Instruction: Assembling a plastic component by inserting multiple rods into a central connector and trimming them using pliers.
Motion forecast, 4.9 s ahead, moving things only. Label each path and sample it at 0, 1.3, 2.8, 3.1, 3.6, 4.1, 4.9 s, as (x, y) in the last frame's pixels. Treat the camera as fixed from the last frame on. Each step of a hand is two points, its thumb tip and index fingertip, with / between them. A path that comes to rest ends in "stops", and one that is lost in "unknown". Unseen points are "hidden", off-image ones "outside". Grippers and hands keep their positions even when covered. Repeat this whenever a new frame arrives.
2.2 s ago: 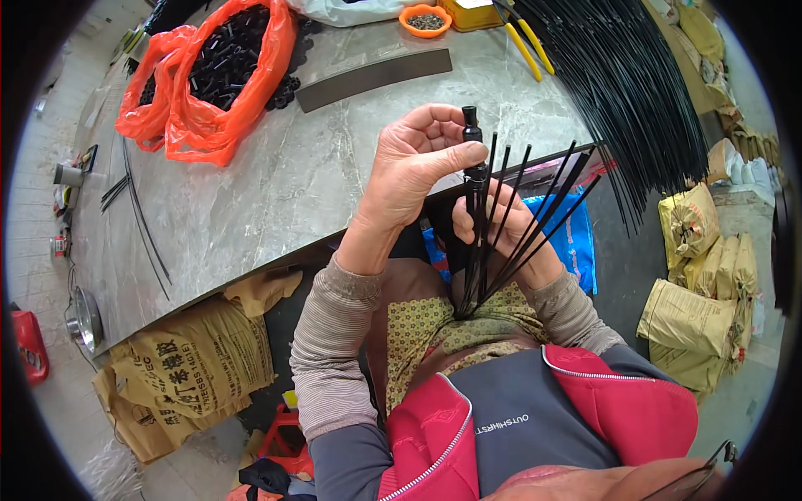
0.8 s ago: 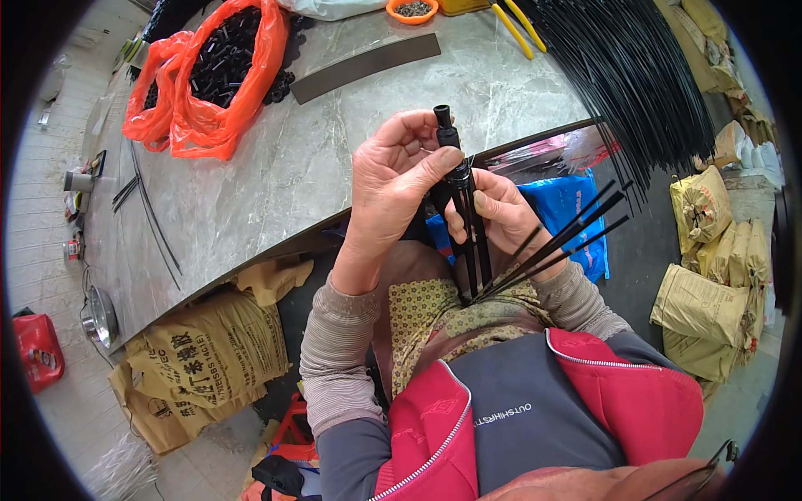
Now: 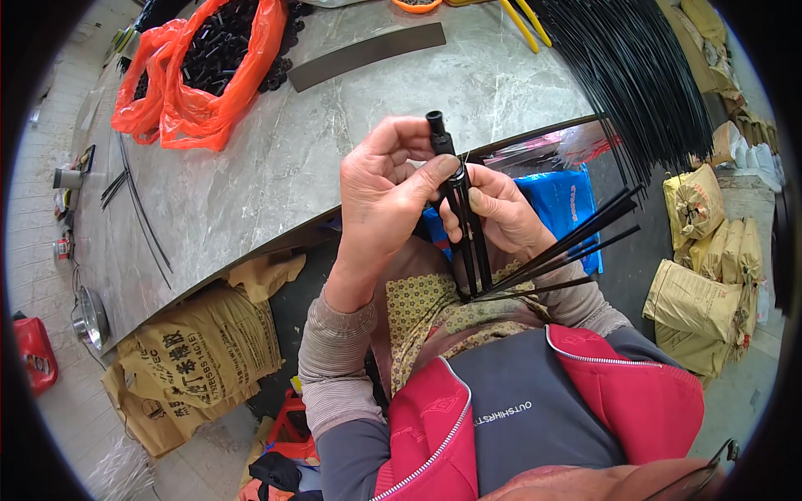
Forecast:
left hand: (449, 159)/(434, 129) (460, 144)/(458, 119) (462, 147)/(462, 95) (456, 162)/(471, 131) (455, 185)/(456, 134) (447, 192)/(424, 119) (444, 191)/(443, 141)
right hand: (473, 189)/(447, 188) (484, 182)/(455, 182) (489, 183)/(461, 184) (489, 184)/(462, 187) (485, 183)/(454, 185) (471, 203)/(446, 195) (456, 212)/(455, 198)

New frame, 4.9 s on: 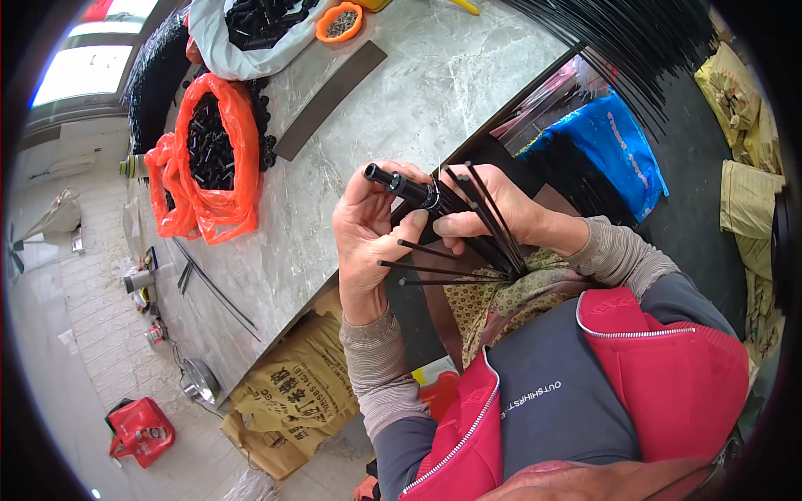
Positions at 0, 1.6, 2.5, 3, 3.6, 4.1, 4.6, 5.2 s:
left hand: (425, 214)/(404, 170) (426, 225)/(406, 186) (417, 223)/(399, 184) (424, 210)/(400, 180) (413, 225)/(390, 190) (410, 218)/(395, 178) (409, 208)/(391, 172) (417, 205)/(395, 171)
right hand: (442, 229)/(443, 211) (439, 231)/(441, 212) (438, 221)/(437, 214) (437, 220)/(432, 214) (436, 228)/(422, 214) (433, 220)/(405, 196) (433, 217)/(425, 213) (432, 213)/(428, 211)

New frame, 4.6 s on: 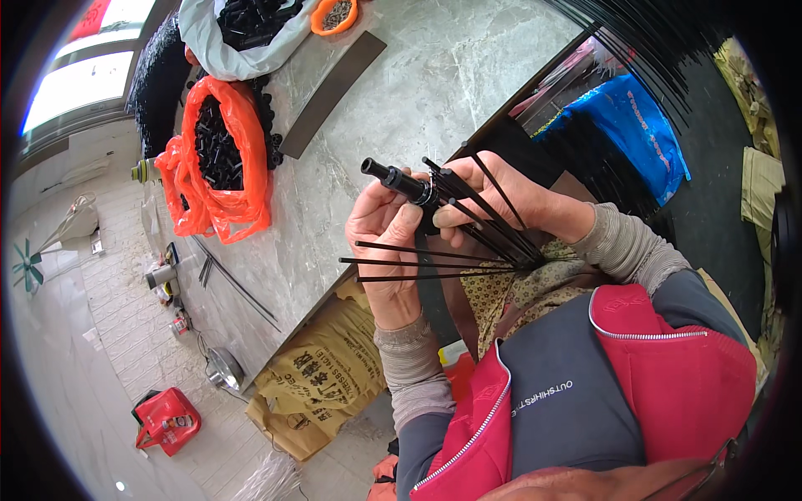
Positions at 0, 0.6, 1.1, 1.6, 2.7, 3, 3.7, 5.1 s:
black rod assembly with central connector: (452, 207) (453, 203) (453, 212) (449, 212) (441, 224) (442, 228) (442, 229) (464, 220)
left hand: (415, 208)/(396, 171) (424, 204)/(399, 169) (424, 211)/(399, 182) (418, 215)/(400, 183) (416, 221)/(396, 197) (415, 227)/(395, 202) (412, 226)/(395, 197) (471, 247)/(435, 212)
right hand: (439, 218)/(432, 212) (438, 213)/(435, 210) (443, 218)/(432, 212) (440, 206)/(433, 214) (429, 217)/(425, 223) (430, 221)/(426, 224) (432, 214)/(414, 214) (456, 217)/(455, 215)

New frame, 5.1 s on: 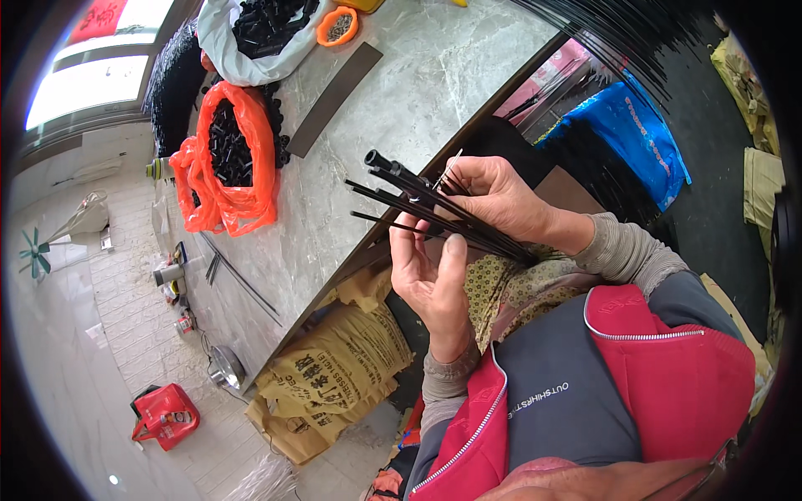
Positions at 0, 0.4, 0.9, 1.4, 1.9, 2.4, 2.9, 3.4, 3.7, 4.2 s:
black rod assembly with central connector: (449, 208) (440, 232) (428, 237) (422, 234) (414, 235) (410, 222) (403, 216) (403, 224) stops
left hand: (456, 233)/(422, 201) (429, 222)/(411, 207) (420, 229)/(400, 217) (416, 229)/(401, 214) (405, 226)/(394, 208) (391, 221)/(381, 205) (399, 229)/(378, 199) (385, 219)/(375, 208) (387, 219)/(372, 207) (384, 222)/(367, 210)
right hand: (440, 204)/(441, 203) (430, 231)/(436, 222) (441, 233)/(438, 220) (435, 233)/(438, 224) (425, 233)/(429, 223) (411, 222)/(414, 217) (407, 215)/(410, 209) (406, 224)/(410, 216) (412, 220)/(414, 214) (404, 221)/(411, 219)

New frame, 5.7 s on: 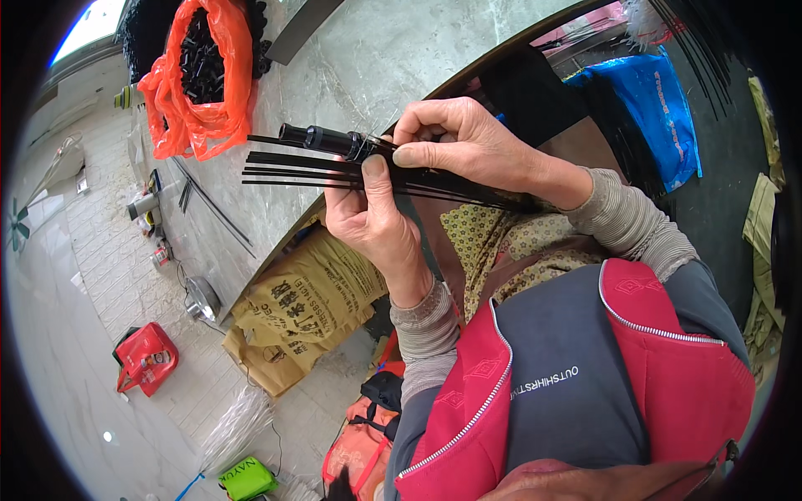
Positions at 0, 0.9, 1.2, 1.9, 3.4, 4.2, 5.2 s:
black rod assembly with central connector: (391, 167) (387, 171) (387, 168) (388, 174) (381, 178) (378, 172) (374, 172)
left hand: (375, 157)/(362, 146) (375, 162)/(362, 146) (378, 159)/(366, 141) (383, 159)/(367, 150) (368, 172)/(351, 160) (367, 167)/(349, 152) (364, 171)/(342, 150)
right hand: (402, 161)/(401, 156) (395, 164)/(404, 158) (398, 159)/(403, 145) (393, 163)/(394, 152) (386, 163)/(394, 160) (399, 177)/(405, 167) (400, 179)/(378, 161)

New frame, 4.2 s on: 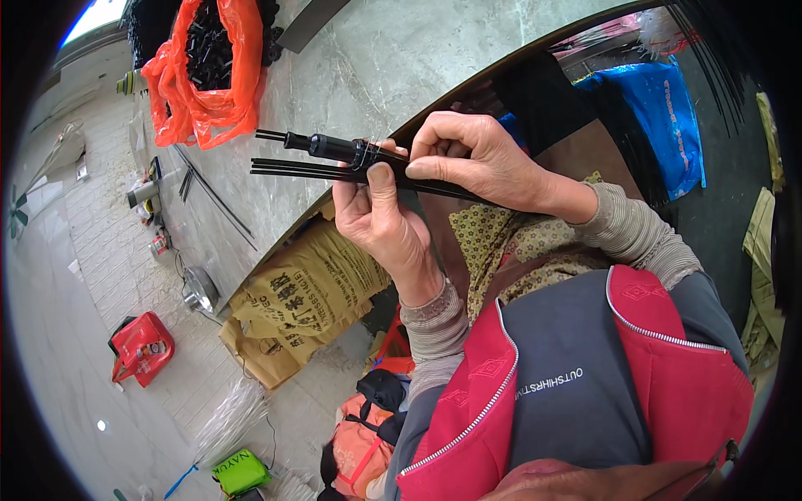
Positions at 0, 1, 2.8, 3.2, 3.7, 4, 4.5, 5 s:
black rod assembly with central connector: (392, 168) (388, 168) (401, 159) (407, 161) (421, 155) (426, 151) (440, 151) (448, 156)
left hand: (382, 162)/(363, 146) (378, 166)/(356, 143) (395, 154)/(373, 133) (401, 156)/(374, 137) (402, 155)/(373, 131) (388, 136)/(366, 121) (387, 128)/(376, 117) (391, 145)/(377, 129)
right hand: (414, 174)/(421, 164) (413, 175)/(394, 156) (411, 153)/(418, 143) (424, 164)/(416, 142) (437, 169)/(421, 136) (439, 166)/(428, 136) (447, 152)/(445, 134) (450, 149)/(444, 135)

